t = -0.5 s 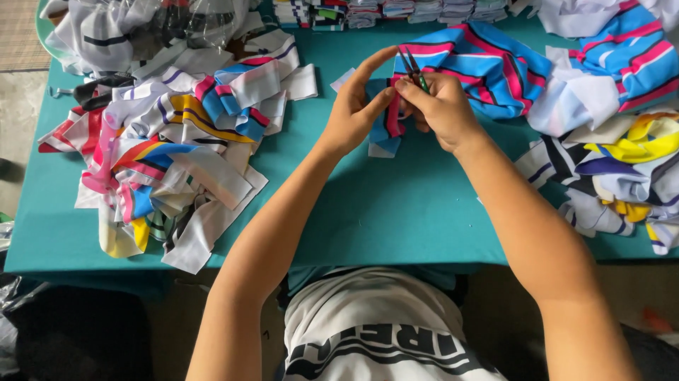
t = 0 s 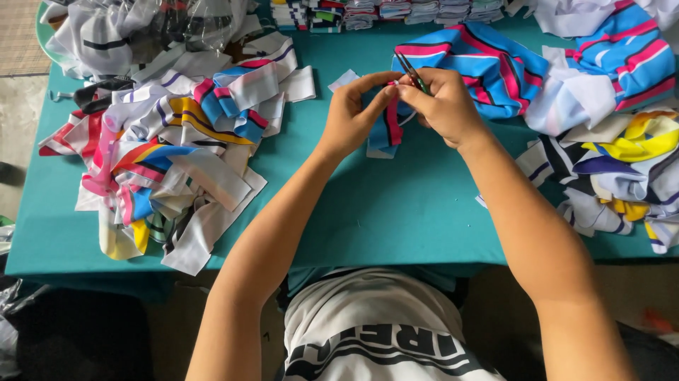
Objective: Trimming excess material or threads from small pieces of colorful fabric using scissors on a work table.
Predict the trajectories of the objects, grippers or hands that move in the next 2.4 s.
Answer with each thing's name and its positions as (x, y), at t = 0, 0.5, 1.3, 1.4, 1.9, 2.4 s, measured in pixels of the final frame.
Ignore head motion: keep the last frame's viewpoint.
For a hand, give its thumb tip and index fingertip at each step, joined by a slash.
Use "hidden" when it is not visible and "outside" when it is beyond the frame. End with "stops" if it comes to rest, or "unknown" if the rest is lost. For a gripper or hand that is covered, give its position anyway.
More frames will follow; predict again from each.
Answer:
small black thread snips: (415, 76) (418, 76) (402, 89) stops
small blue and pink striped fabric strip: (387, 116) (384, 112) (370, 97) (369, 96) (373, 100) (376, 100)
left hand: (394, 89)/(402, 78) (379, 83)/(395, 75) (368, 72)/(353, 37) (367, 75)/(351, 35) (378, 82)/(365, 41) (380, 83)/(364, 40)
right hand: (397, 87)/(395, 92) (397, 87)/(396, 90) (404, 73)/(392, 91) (398, 78)/(404, 107) stops

